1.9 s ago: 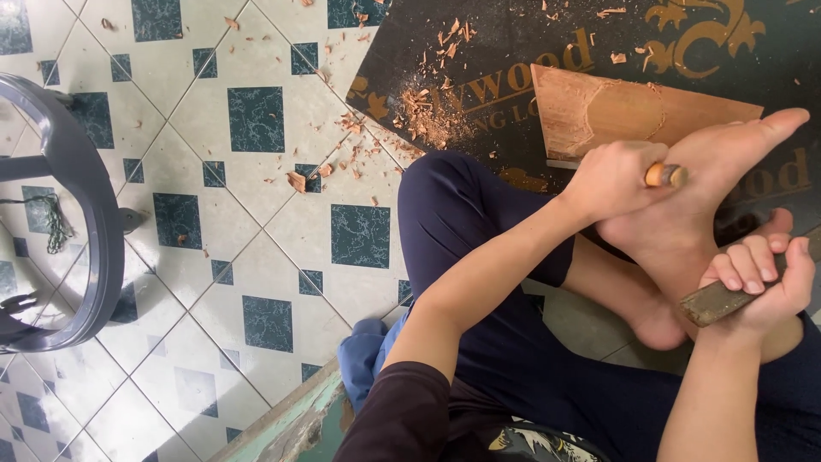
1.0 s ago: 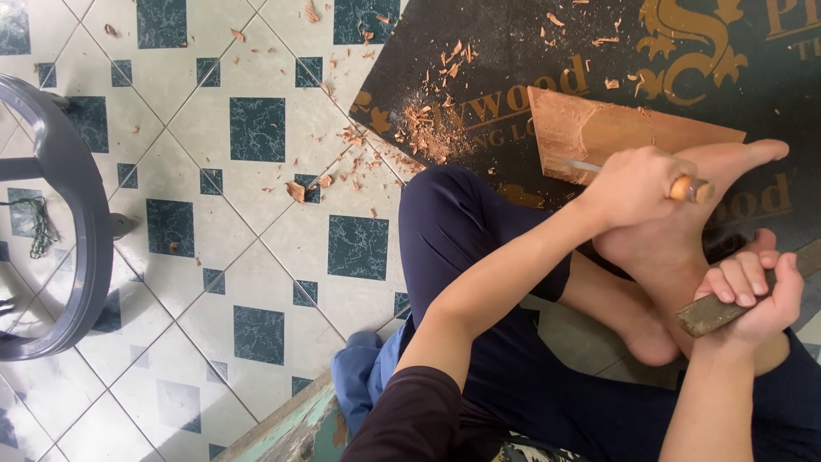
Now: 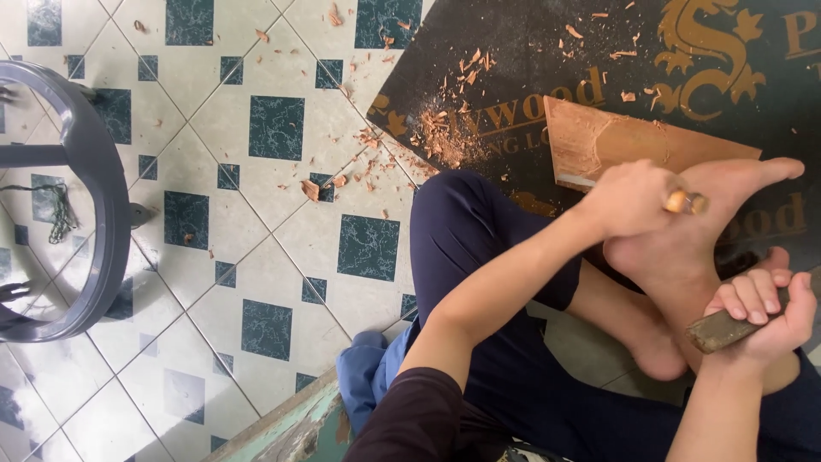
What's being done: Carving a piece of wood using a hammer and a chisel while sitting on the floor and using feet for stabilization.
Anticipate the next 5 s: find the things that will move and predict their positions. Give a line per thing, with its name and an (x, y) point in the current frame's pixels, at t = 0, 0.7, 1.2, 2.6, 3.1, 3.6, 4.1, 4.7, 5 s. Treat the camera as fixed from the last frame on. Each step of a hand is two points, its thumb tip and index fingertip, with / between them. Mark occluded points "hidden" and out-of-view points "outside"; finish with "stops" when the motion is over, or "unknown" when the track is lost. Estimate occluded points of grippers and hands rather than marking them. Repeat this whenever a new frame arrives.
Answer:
wood-handled chisel: (635, 193) (617, 187) (660, 209) (655, 207) (649, 193) (673, 225) (653, 194) (654, 193) (653, 186)
claw hammer: (795, 294) (807, 291) (801, 294) (793, 304) (806, 301) (804, 301) (820, 286) (758, 303) outside
left hand: (682, 207)/(662, 213) (667, 196)/(641, 206) (709, 229)/(679, 232) (703, 219)/(685, 226) (682, 210)/(668, 212) (715, 246)/(714, 253) (698, 211)/(678, 213) (697, 210)/(673, 211) (692, 203)/(673, 203)
right hand: (800, 274)/(782, 281) (803, 274)/(786, 284) (804, 272)/(785, 279) (804, 277)/(791, 286) (808, 274)/(789, 283) (806, 274)/(788, 283) (805, 272)/(786, 282) (689, 324)/(692, 337) (803, 377)/(787, 386)

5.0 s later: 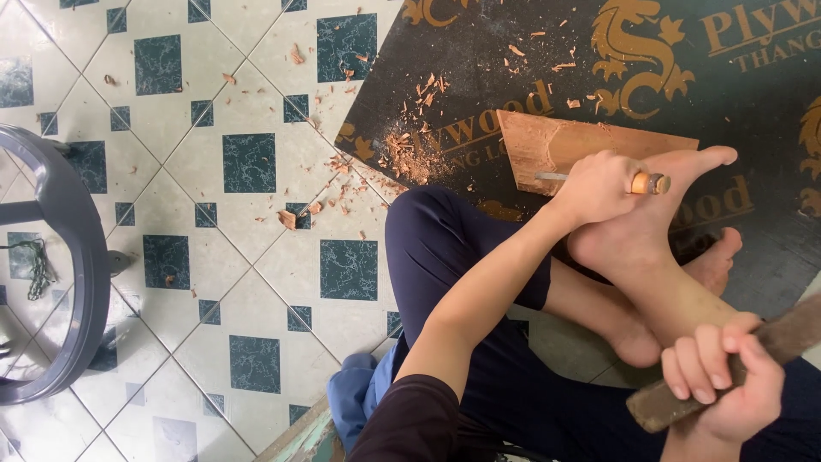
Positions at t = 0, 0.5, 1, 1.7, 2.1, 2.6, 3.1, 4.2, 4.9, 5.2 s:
wood-handled chisel: (603, 180) (600, 180) (595, 178) (593, 178) (589, 175) (587, 173) (582, 176) (574, 175) (542, 171) (558, 176)
claw hammer: (782, 339) (693, 270) (704, 272) (682, 267) (690, 273) (676, 264) (720, 283) (727, 286) (632, 265) (706, 268)
left hand: (639, 192)/(623, 194) (649, 188)/(620, 192) (636, 188)/(611, 190) (629, 186)/(612, 192) (624, 181)/(609, 188) (611, 183)/(610, 188) (613, 186)/(602, 189) (607, 186)/(591, 188) (574, 179)/(564, 183) (613, 183)/(580, 190)
right hand: (744, 341)/(731, 351) (646, 301)/(654, 323) (650, 295)/(656, 315) (639, 297)/(644, 315) (654, 300)/(655, 315) (634, 294)/(643, 312) (664, 304)/(678, 334) (658, 304)/(667, 323) (597, 290)/(613, 316) (658, 303)/(658, 314)

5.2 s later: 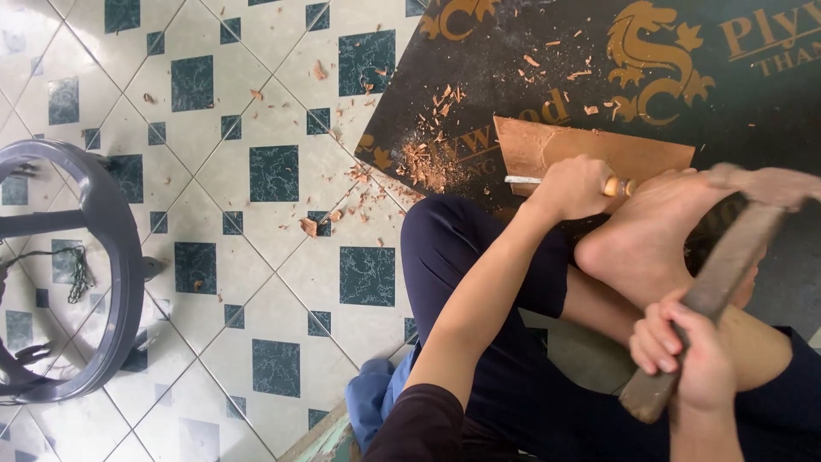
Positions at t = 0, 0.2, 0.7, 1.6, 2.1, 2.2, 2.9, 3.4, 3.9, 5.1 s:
wood-handled chisel: (570, 184) (597, 195) (586, 186) (560, 180) (585, 186) (583, 184) (580, 172) (575, 173) (572, 174) (567, 176)
claw hammer: (720, 272) (781, 307) (732, 292) (681, 277) (726, 295) (674, 280) (717, 257) (690, 259) (742, 266) (660, 262)
left hand: (625, 190)/(592, 197) (636, 210)/(616, 213) (626, 199)/(609, 206) (605, 186)/(581, 191) (626, 198)/(602, 201) (609, 196)/(600, 200) (616, 178)/(599, 181) (613, 180)/(593, 185) (610, 181)/(593, 187) (594, 185)/(592, 185)
right hand: (671, 309)/(671, 319) (735, 312)/(732, 327) (681, 321)/(682, 335) (633, 305)/(637, 321) (671, 321)/(676, 335) (638, 313)/(645, 327) (661, 290)/(673, 306) (654, 287)/(667, 307) (699, 290)/(699, 302) (625, 291)/(632, 301)

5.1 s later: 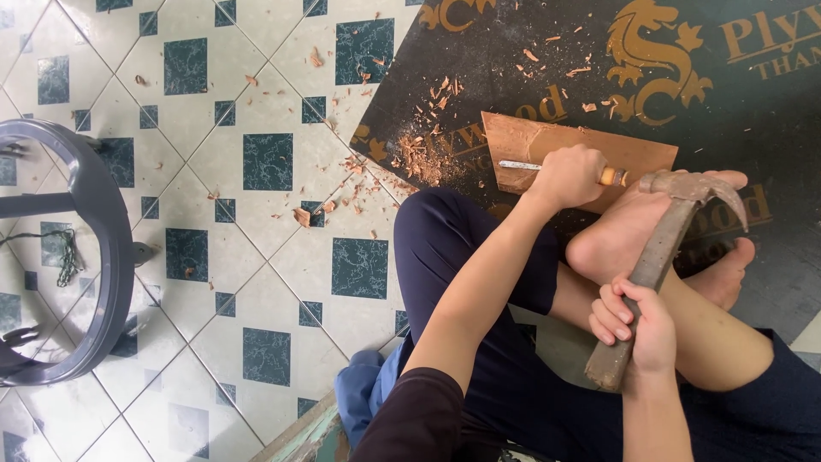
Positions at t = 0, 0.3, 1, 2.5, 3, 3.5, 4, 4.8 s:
wood-handled chisel: (564, 171) (567, 172) (568, 167) (565, 169) (560, 168) (555, 167) (550, 165) (548, 166)
claw hammer: (652, 259) (656, 255) (641, 262) (674, 258) (710, 266) (652, 257) (633, 252) (647, 252)
left hand: (591, 181)/(589, 181) (593, 184)/(592, 181) (599, 174)/(594, 175) (608, 175)/(587, 180) (595, 175)/(585, 178) (593, 176)/(585, 176) (590, 173)/(581, 169) (578, 172)/(573, 176)
right hand: (616, 286)/(622, 297) (622, 282)/(628, 297) (607, 285)/(610, 296) (625, 273)/(630, 293) (659, 287)/(667, 304) (620, 280)/(628, 309) (604, 270)/(608, 288) (615, 274)/(621, 288)

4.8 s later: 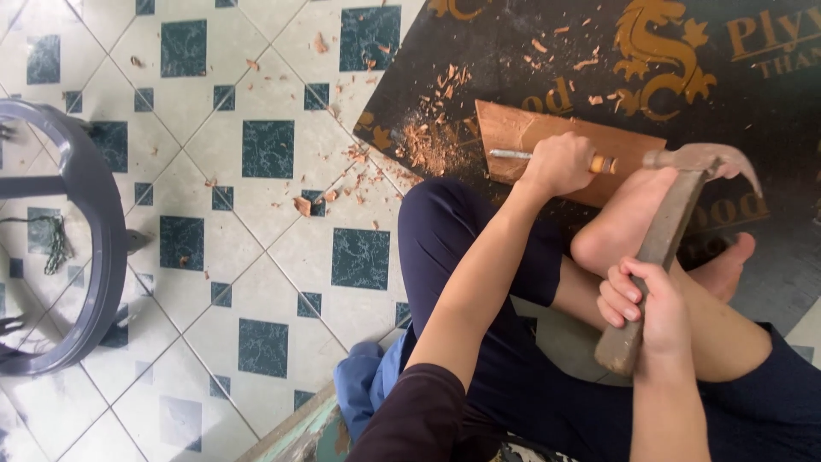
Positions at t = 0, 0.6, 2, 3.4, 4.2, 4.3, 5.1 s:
wood-handled chisel: (553, 159) (551, 161) (546, 158) (527, 154) (561, 171) (539, 164) (526, 158)
claw hammer: (657, 241) (658, 237) (649, 242) (625, 232) (760, 269) (788, 284) outside
left hand: (583, 166)/(577, 170) (580, 169)/(575, 168) (579, 168)/(571, 166) (556, 162)/(551, 162) (604, 184)/(587, 187) (570, 175)/(570, 170) (564, 163)/(554, 169)
right hand: (624, 263)/(630, 277) (621, 261)/(636, 283) (612, 267)/(625, 287) (596, 257)/(615, 288) (722, 283)/(722, 295) (745, 294)/(747, 306) (812, 328)/(811, 339)

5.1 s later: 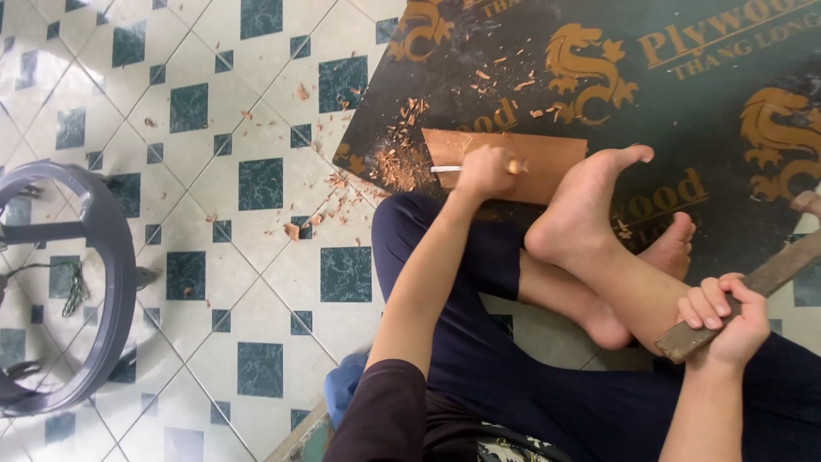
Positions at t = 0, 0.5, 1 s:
wood-handled chisel: (481, 168) (417, 150) (426, 169)
left hand: (514, 169)/(506, 175) (428, 147)/(423, 114) (463, 163)/(450, 137)

